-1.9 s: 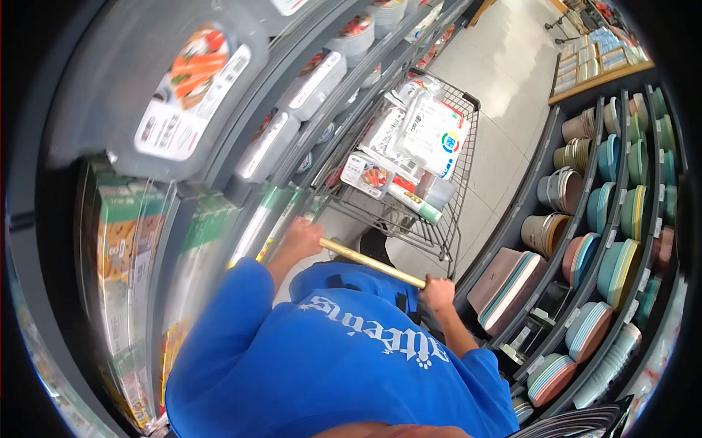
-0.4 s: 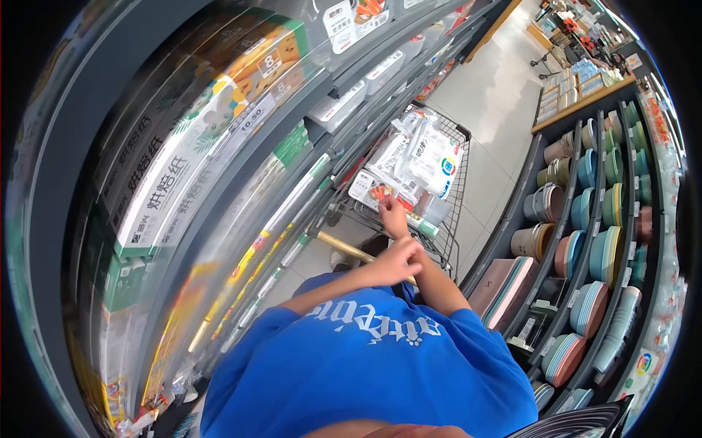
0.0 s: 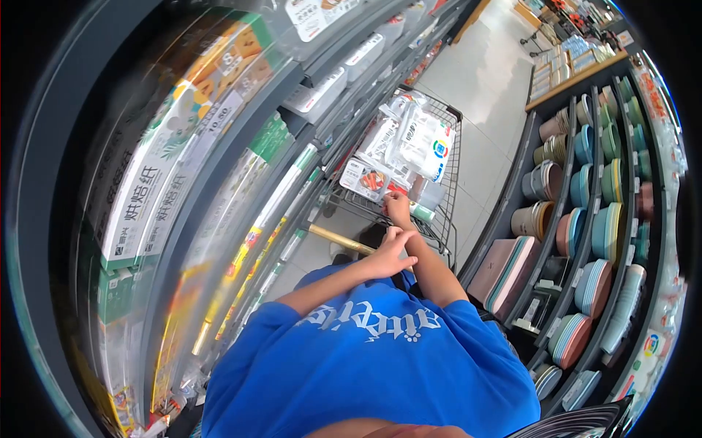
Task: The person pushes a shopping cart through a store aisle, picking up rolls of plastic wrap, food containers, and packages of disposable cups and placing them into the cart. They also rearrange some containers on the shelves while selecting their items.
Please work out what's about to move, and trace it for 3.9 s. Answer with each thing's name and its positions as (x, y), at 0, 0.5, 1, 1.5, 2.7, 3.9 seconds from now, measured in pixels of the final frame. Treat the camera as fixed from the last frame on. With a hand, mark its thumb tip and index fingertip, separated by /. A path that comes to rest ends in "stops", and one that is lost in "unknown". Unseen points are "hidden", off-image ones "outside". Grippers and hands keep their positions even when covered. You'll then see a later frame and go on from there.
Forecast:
green and white plastic wrap roll: (415, 209) (400, 206) (401, 210) (417, 207) (300, 205) (276, 190)
left hand: (414, 259)/(415, 232) (405, 245)/(413, 241) (343, 229)/(346, 231) (353, 216)/(356, 217) (258, 243)/(252, 240) (248, 217)/(246, 220)
right hand: (385, 196)/(384, 198) (412, 214)/(420, 210) (419, 217)/(431, 212) (441, 204)/(452, 201) (339, 190)/(341, 171) (396, 267)/(399, 246)

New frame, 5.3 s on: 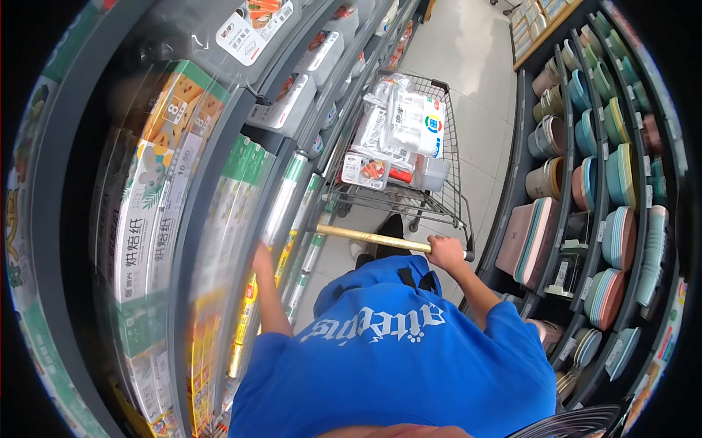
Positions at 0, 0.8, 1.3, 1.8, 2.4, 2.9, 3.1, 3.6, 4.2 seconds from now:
wire shopping cart: (397, 173) (396, 172) (400, 168) (400, 171) (403, 170) (402, 164) (403, 160) (408, 149) (407, 138)
left hand: (262, 234)/(255, 236) (264, 241)/(254, 236) (260, 240)/(258, 229) (263, 244)/(260, 235) (329, 218)/(315, 204) (322, 202)/(316, 194) (324, 194)/(319, 186) (331, 175)/(327, 170) (336, 153)/(333, 151)
right hand: (428, 250)/(434, 245) (429, 251)/(433, 246) (431, 252)/(433, 246) (424, 251)/(431, 234) (462, 238)/(471, 233) (466, 229)/(472, 230) (468, 223)/(474, 223) (474, 206)/(479, 207) (478, 192)/(480, 193)

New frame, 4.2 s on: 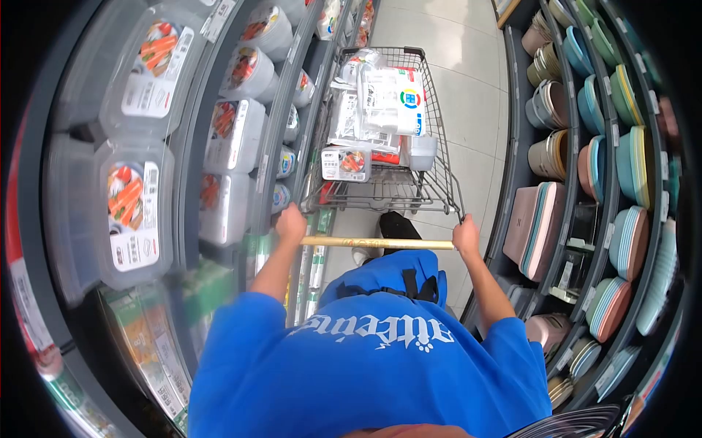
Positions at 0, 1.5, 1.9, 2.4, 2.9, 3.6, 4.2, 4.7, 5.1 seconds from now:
wire shopping cart: (380, 155) (394, 72) (396, 55) (398, 39) (403, 26) (407, 8) outside outside outside
left hand: (297, 216)/(295, 212) (316, 129)/(313, 132) (321, 108)/(318, 111) (328, 87)/(324, 90) (336, 63)/(332, 66) (342, 34)/(339, 38) (348, 21)/(344, 24) (351, 10)/(347, 14) (352, 10)/(348, 12)
right hand: (460, 224)/(463, 222) (473, 144)/(478, 150) (484, 114)/(487, 117) (482, 100)/(485, 103) (486, 88)/(486, 91) (488, 62)/(487, 67) (486, 44)/(484, 49) (483, 32)/(483, 37) (481, 26)/(481, 31)

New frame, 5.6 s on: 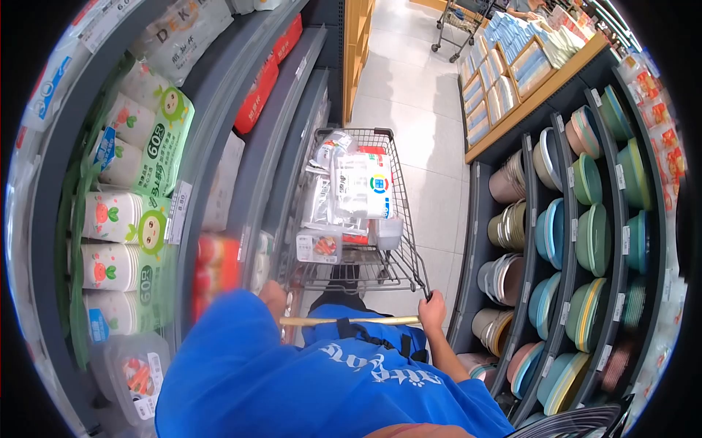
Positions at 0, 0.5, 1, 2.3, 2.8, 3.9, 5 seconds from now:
wire shopping cart: (351, 231) (356, 209) (361, 186) (373, 132) (376, 130) (382, 141) (383, 138)
white pack of disposable cups with colorful round logo: (362, 185) (362, 185) (362, 185) (362, 185) (362, 185) (388, 97) (384, 85)
right hand: (426, 300)/(432, 296) (432, 275)/(436, 273) (439, 251)/(442, 254) (451, 182)/(453, 190) (452, 182)/(454, 190) (455, 192)/(459, 183) (460, 191)/(458, 184)

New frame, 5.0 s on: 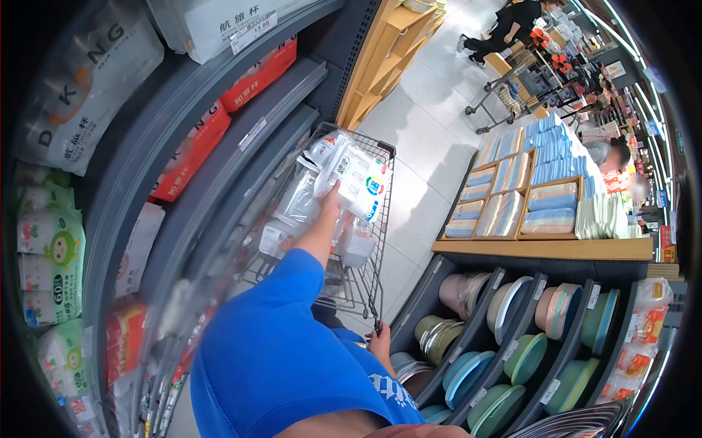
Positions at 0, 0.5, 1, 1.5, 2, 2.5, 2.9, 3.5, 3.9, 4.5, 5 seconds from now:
wire shopping cart: (326, 235) (324, 235) (321, 238) (324, 233) (327, 233) (326, 233) (325, 234) (321, 239) (321, 240) (317, 242) (309, 248)
white pack of disposable cups with colorful round logo: (353, 178) (352, 166) (299, 138) (288, 128) stops
left hand: (339, 182)/(331, 187) (347, 176)/(337, 168) (277, 163)/(270, 147) (272, 128)/(257, 124) (273, 123)/(259, 122) (276, 129)/(261, 126) (287, 144)/(281, 143) outside outside outside/(164, 397) (240, 271)/(231, 248)
right hand: (373, 332)/(376, 322) (373, 333)/(376, 324) (373, 332)/(377, 323) (374, 332)/(376, 324) (375, 330)/(378, 323) (377, 330)/(378, 324) (375, 330)/(376, 323) (373, 328)/(373, 323) (372, 325)/(372, 320) (368, 324)/(368, 320) (355, 332)/(363, 326)

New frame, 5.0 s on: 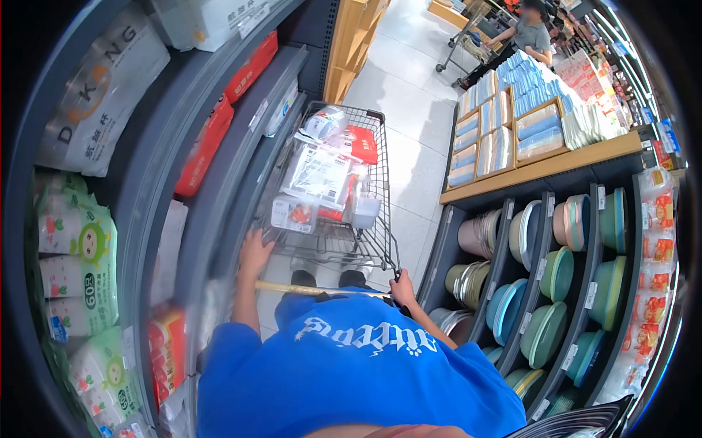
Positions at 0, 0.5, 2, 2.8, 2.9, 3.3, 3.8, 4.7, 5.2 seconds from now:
wire shopping cart: (331, 208) (324, 207) (329, 226) (330, 243) (328, 247) (314, 263) (297, 287) (283, 327) (276, 353)
left hand: (272, 246)/(257, 227) (260, 252)/(256, 229) (260, 276)/(257, 262) (261, 293)/(256, 278) (260, 298)/(255, 283) (251, 313)/(246, 300) (227, 329)/(226, 322) (221, 362)/(221, 358) (221, 384)/(220, 379)
right hand: (393, 281)/(399, 274) (397, 279)/(399, 272) (381, 293)/(404, 278) (378, 305)/(400, 290) (377, 307)/(399, 292) (366, 320)/(388, 306) (344, 351)/(364, 340) (330, 383)/(350, 373) (324, 401)/(342, 394)

